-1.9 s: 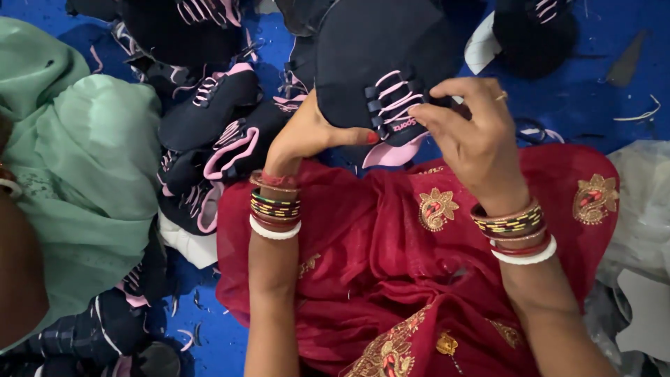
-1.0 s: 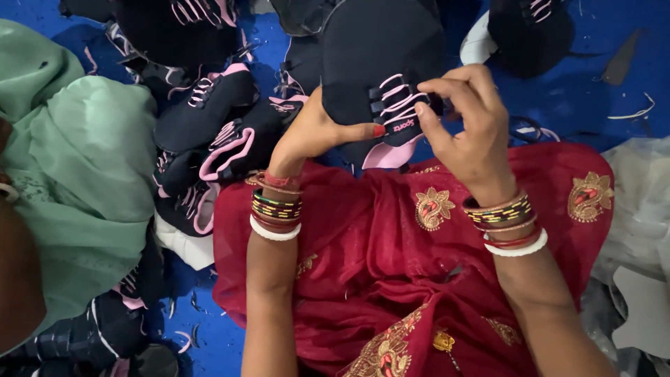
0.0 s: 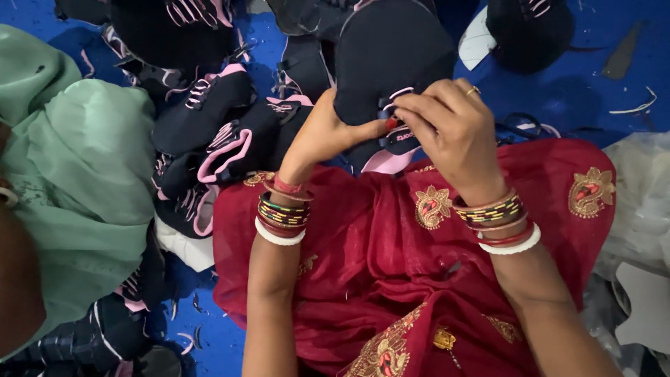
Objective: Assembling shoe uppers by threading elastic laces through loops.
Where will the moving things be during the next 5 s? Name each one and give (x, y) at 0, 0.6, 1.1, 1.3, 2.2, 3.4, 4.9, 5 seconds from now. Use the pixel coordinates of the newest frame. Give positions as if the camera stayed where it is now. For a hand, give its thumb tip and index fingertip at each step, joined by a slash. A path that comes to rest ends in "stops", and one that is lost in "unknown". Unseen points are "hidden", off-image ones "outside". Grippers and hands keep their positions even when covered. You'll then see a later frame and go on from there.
navy shoe upper with pink laces: (396, 79) (393, 83) (401, 86) (399, 85) (392, 79) (379, 69) (400, 57) (403, 57)
left hand: (387, 127)/(385, 98) (383, 114)/(378, 95) (392, 122)/(389, 103) (389, 109)/(389, 99) (386, 109)/(383, 99) (331, 68)/(342, 70) (330, 59)/(354, 51) (331, 60)/(355, 51)
right hand: (400, 112)/(403, 101) (435, 85)/(439, 82) (407, 101)/(411, 93) (407, 98)/(410, 91) (418, 96)/(425, 91) (438, 84)/(432, 58) (471, 52)/(446, 46) (473, 54)/(447, 45)

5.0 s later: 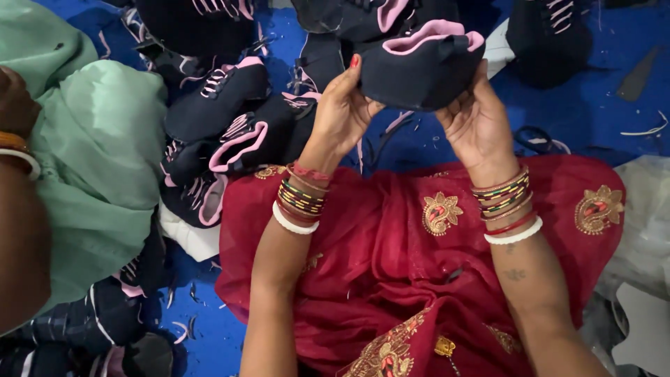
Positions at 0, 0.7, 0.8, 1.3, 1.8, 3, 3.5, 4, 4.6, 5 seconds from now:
navy shoe upper with pink laces: (421, 67) (491, 52) (481, 76) (417, 65) (433, 59) (419, 102) (416, 109) (459, 95) hidden hidden
left hand: (352, 64)/(376, 58) (379, 121)/(380, 105) (369, 77)/(395, 107) (369, 102)/(389, 104) (375, 99)/(389, 86) (367, 104)/(369, 91) (359, 106)/(355, 90) (354, 123)/(349, 105) (387, 49)/(376, 19) (393, 63)/(380, 38)
right hand: (487, 69)/(462, 60) (555, 58)/(532, 41) (546, 69)/(520, 50) (483, 60)/(449, 47) (467, 87)/(472, 62) (433, 111)/(447, 70) (430, 102)/(432, 79) (464, 81)/(476, 54) (483, 91)/(493, 60) (463, 86)/(461, 60)

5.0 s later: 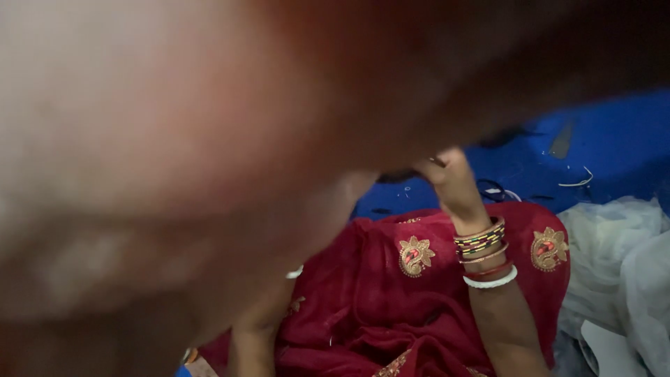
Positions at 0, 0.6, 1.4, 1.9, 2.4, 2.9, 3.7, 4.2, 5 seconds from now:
navy shoe upper with pink laces and dangling trim: (309, 82) (309, 82) (309, 82) (370, 87) (414, 91) (396, 139) (397, 144) (387, 136) (387, 127)
left hand: (360, 135)/(347, 115) (305, 153)/(311, 144) (360, 141)/(363, 132) (342, 106)/(311, 82) (369, 128)/(364, 109) (300, 103)/(308, 85) (365, 166)/(370, 137) (359, 166)/(362, 141) (368, 159)/(369, 153)
right hand: (421, 156)/(418, 133) (458, 132)/(453, 124) (369, 114)/(373, 98) (386, 148)/(382, 144) (403, 155)/(412, 155) (439, 131)/(436, 120) (453, 126)/(441, 129) (420, 157)/(423, 146) (428, 151)/(419, 145)

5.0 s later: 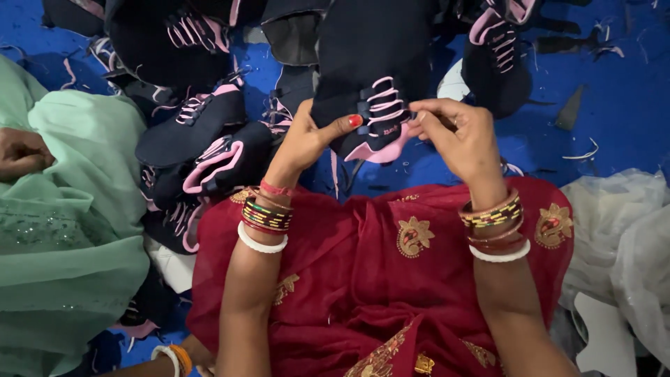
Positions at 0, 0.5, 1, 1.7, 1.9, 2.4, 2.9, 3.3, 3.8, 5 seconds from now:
navy shoe upper with pink laces and dangling trim: (375, 79) (375, 77) (375, 81) (379, 81) (379, 77) (385, 83) (383, 84) (379, 82) (387, 89) (388, 89)
left hand: (357, 122)/(359, 115) (360, 125)/(361, 112) (362, 128)/(362, 112) (363, 115)/(366, 112) (365, 114)/(367, 115) (368, 123)/(369, 114) (365, 121)/(366, 114) (359, 119)/(356, 110) (370, 128)/(365, 115) (372, 124)/(373, 113)
right hand: (422, 114)/(413, 107) (399, 120)/(406, 116) (397, 119)/(404, 109) (381, 127)/(383, 121) (379, 125)/(384, 123) (378, 127)/(390, 124) (381, 131)/(395, 122) (418, 109)/(418, 100) (406, 115)/(414, 107) (425, 104)/(427, 98)

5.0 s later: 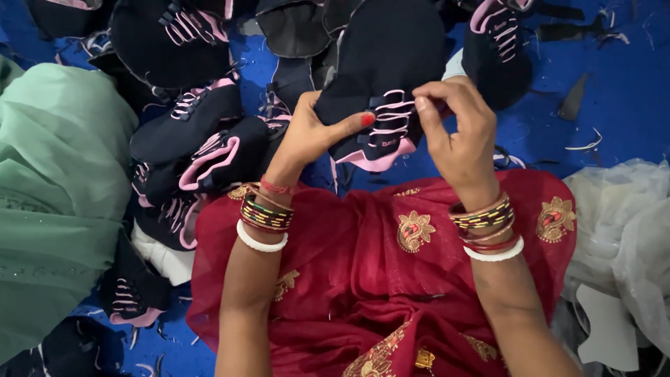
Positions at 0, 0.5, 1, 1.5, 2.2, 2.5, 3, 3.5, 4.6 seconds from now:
navy shoe upper with pink laces and dangling trim: (383, 84) (389, 99) (379, 87) (381, 87) (371, 78) (378, 80) (379, 103) hidden hidden
navy shoe upper with pink laces: (308, 78) (308, 78) (308, 78) (308, 78) (308, 78) (308, 78) (308, 78) (308, 78) (380, 47)
left hand: (368, 119)/(368, 109) (379, 137)/(373, 129) (364, 120)/(366, 108) (363, 116)/(362, 109) (350, 104)/(352, 91) (331, 86)/(344, 81) (284, 66)/(312, 64) outside (351, 95)/(347, 76)
right hand: (421, 98)/(422, 93) (414, 92)/(419, 90) (396, 108)/(400, 100) (402, 117)/(403, 111) (420, 97)/(445, 61) (423, 98)/(425, 64) (464, 86)/(459, 110) (483, 66)/(461, 72) (466, 46)/(466, 22)

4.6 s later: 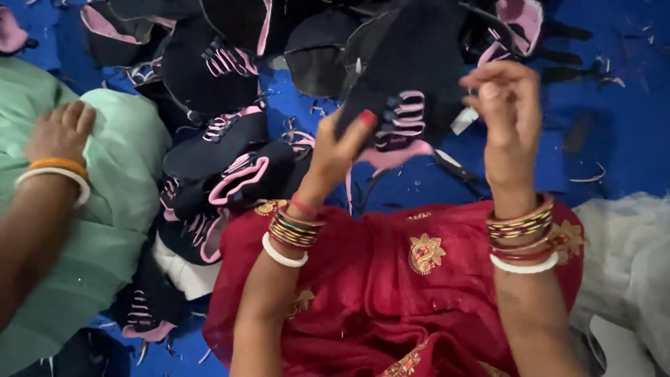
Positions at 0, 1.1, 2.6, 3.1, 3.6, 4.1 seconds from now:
navy shoe upper with pink laces: (403, 89) (430, 123) (412, 120) (422, 121) (425, 122) (429, 124)
left hand: (374, 129)/(371, 112) (345, 129)/(370, 120) (384, 164)/(385, 127) (389, 167)/(389, 133) (401, 172)/(398, 150) (396, 165)/(394, 158)
right hand: (482, 91)/(481, 72) (489, 128)/(482, 102) (441, 143)/(447, 139) (441, 145)/(448, 134) (415, 157)/(421, 152) (419, 155)/(417, 145)

